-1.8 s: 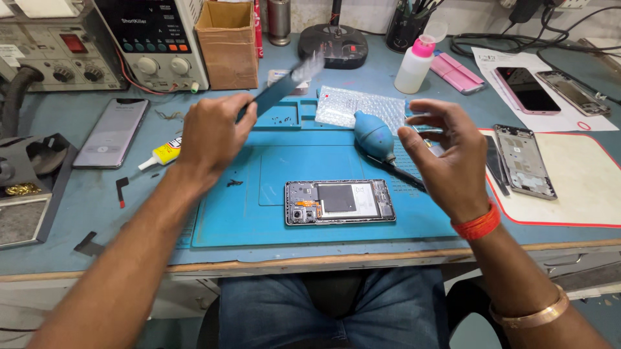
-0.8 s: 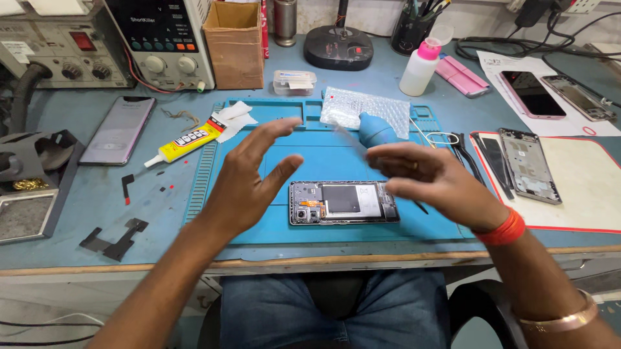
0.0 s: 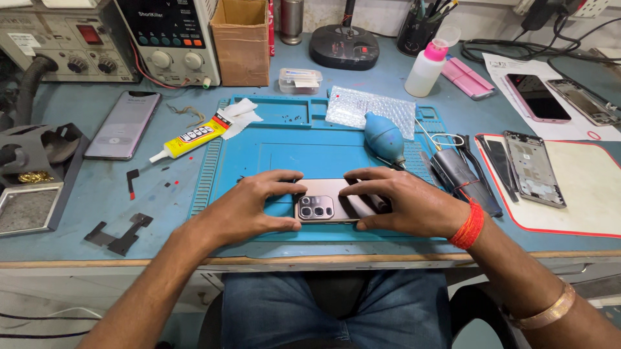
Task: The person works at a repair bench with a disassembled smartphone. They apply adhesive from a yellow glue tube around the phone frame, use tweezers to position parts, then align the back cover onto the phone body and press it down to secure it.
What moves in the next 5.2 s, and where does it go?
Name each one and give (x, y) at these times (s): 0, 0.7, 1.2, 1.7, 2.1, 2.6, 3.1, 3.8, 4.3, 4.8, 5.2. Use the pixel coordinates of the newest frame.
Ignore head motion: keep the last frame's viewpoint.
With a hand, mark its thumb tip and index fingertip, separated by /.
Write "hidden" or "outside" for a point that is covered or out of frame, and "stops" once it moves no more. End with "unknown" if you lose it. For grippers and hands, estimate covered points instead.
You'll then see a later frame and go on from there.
rose-gold phone back cover with gray inside: (344, 200) (347, 185) (345, 198) (345, 200) (345, 200) (345, 190) (323, 164) (295, 134) (301, 141) stops
left hand: (297, 230)/(305, 189) (300, 208)/(306, 174) (298, 225)/(306, 182) (296, 227)/(304, 184) (297, 226)/(305, 184) (297, 214)/(303, 182) (285, 167)/(286, 153) (252, 141)/(248, 130) (255, 138)/(254, 136) (233, 121)/(241, 145) (224, 130)/(237, 129)
right hand: (360, 230)/(338, 194) (362, 213)/(346, 180) (358, 228)/(342, 193) (359, 230)/(342, 195) (358, 229)/(341, 194) (357, 218)/(342, 185) (359, 171)/(342, 161) (457, 110)/(448, 103) (468, 134)/(468, 128) (492, 150)/(497, 148) (517, 162)/(520, 158)

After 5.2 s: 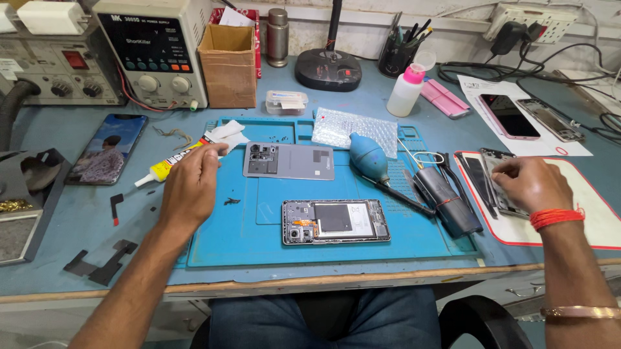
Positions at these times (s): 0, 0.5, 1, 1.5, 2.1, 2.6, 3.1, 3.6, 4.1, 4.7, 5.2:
blue rubber air blower: (368, 157) (368, 157) (368, 157) (366, 154) (418, 129) stops
roll of black film: (447, 201) (448, 194) (467, 175) stops
long metal tweezers: hidden hidden (437, 188) (437, 188) (437, 188) (434, 182) (421, 152) (442, 159) (434, 144) (390, 89) (333, 73)
left hand: (211, 152)/(224, 150) (228, 158)/(231, 170) (233, 162)/(234, 167) (237, 168)/(237, 171) (243, 170)/(242, 173) (276, 141)/(275, 133) (287, 116)/(288, 102) (292, 117)/(291, 99) (293, 119)/(284, 87) (282, 102)/(286, 100) (281, 102)/(281, 102)
right hand: (495, 176)/(498, 173) (430, 197)/(438, 171) (450, 179)/(466, 152) (355, 164)/(374, 131) (420, 159)/(436, 137) (425, 185)/(441, 185) (415, 167)/(417, 164) (446, 179)/(440, 162) (429, 177)/(423, 153) (386, 122)/(385, 125) (318, 77)/(320, 79)

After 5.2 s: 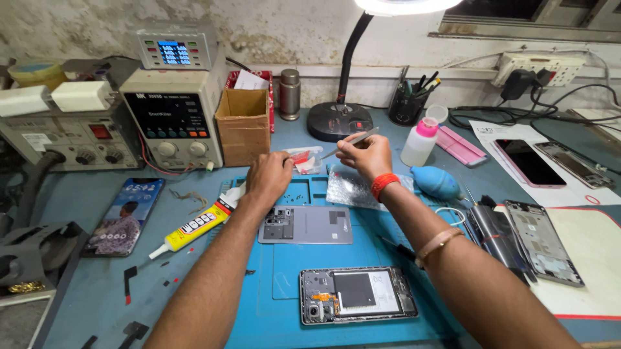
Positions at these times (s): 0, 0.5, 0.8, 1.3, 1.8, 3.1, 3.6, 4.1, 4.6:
long metal tweezers: (349, 143) (345, 141) (368, 136) (420, 204) (449, 282) (473, 297) (476, 316) (481, 316) (479, 319)
small strip of black dot stickers: hidden (309, 162) (325, 151) (336, 195) (345, 250) (350, 262) (351, 265) stops
left hand: (294, 154)/(294, 154) (298, 160)/(298, 160) (296, 162)/(298, 162) (319, 180)/(328, 193) (349, 255)/(347, 236) (359, 271)/(360, 248) (363, 273)/(360, 259) (364, 274)/(361, 262) (363, 272)/(359, 264)
right hand: (330, 132)/(332, 133) (324, 132)/(327, 133) (349, 126)/(352, 126) (396, 199)/(399, 193) (421, 256)/(421, 245) (436, 265)/(439, 256) (429, 281)/(438, 271) (430, 285)/(440, 275) (430, 286)/(442, 275)

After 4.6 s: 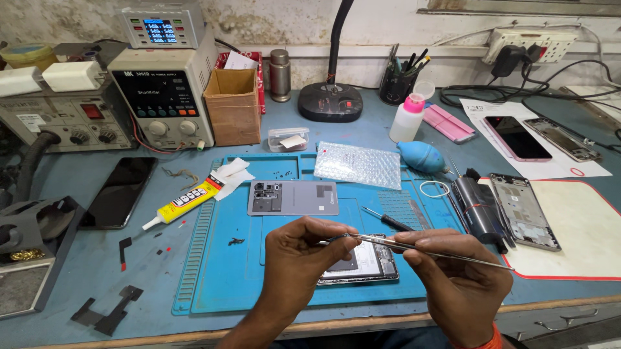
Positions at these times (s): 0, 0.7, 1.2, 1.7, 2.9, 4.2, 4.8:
long metal tweezers: (430, 252) (433, 259) (432, 260) (431, 260) (435, 227) (449, 184) (406, 207)
left hand: (348, 241)/(344, 234) (350, 241)/(348, 221) (351, 240)/(349, 222) (351, 239)/(349, 222) (290, 144)/(289, 139) outside (277, 218)/(284, 165)
right hand: (411, 251)/(422, 240) (411, 255)/(424, 243) (412, 254)/(424, 243) (412, 254)/(424, 242) (411, 249)/(422, 234) (440, 177)/(442, 157) (404, 203)/(410, 188)

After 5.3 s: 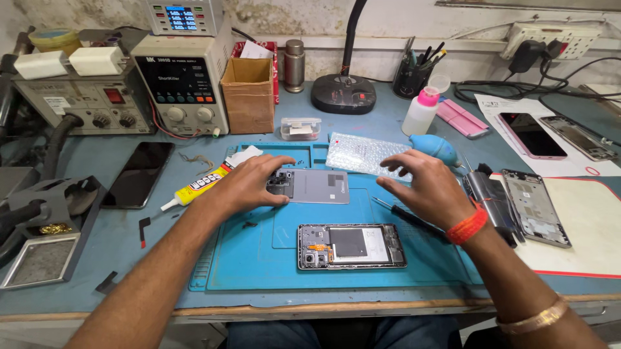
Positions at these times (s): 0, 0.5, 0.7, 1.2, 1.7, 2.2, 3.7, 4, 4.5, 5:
rose-gold phone back cover with gray inside: (307, 186) (311, 186) (321, 168) (352, 177) (361, 197) (351, 240) (353, 244) (354, 245) (352, 246) (362, 251)
left hand: (284, 204)/(292, 159) (286, 205)/(293, 154) (293, 189)/(274, 124) (315, 173)/(310, 159) (303, 200)/(312, 179) (302, 276)/(310, 225) (304, 258)/(311, 232) (306, 258)/(311, 225) (314, 270)/(319, 217) (325, 271)/(311, 198)
right hand: (379, 183)/(384, 168) (331, 198)/(336, 170) (344, 172)/(347, 167) (398, 184)/(357, 191) (403, 204)/(365, 205) (378, 267)/(351, 227) (347, 291)/(320, 258) (337, 290)/(312, 258) (339, 274)/(324, 244) (395, 250)/(394, 241)

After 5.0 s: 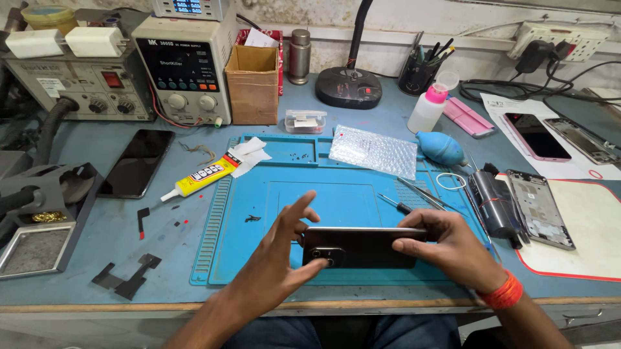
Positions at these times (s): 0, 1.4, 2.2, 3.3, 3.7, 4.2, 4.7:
rose-gold phone back cover with gray inside: (363, 248) (357, 251) (361, 254) (366, 254) (365, 252) (364, 230) (365, 219)
smartphone body: (363, 244) (358, 249) (362, 251) (367, 250) (367, 249) (367, 227) (368, 216)
left hand: (327, 267)/(316, 193) (353, 253)/(350, 242) (332, 251)/(328, 242) (349, 252)/(348, 241) (346, 250)/(345, 240) (344, 235)/(341, 220) (362, 216)/(356, 190)
right hand: (397, 247)/(396, 239) (367, 252)/(365, 242) (373, 256)/(371, 243) (400, 256)/(395, 244) (402, 252)/(395, 242) (403, 219)/(402, 202) (380, 205)/(380, 186)

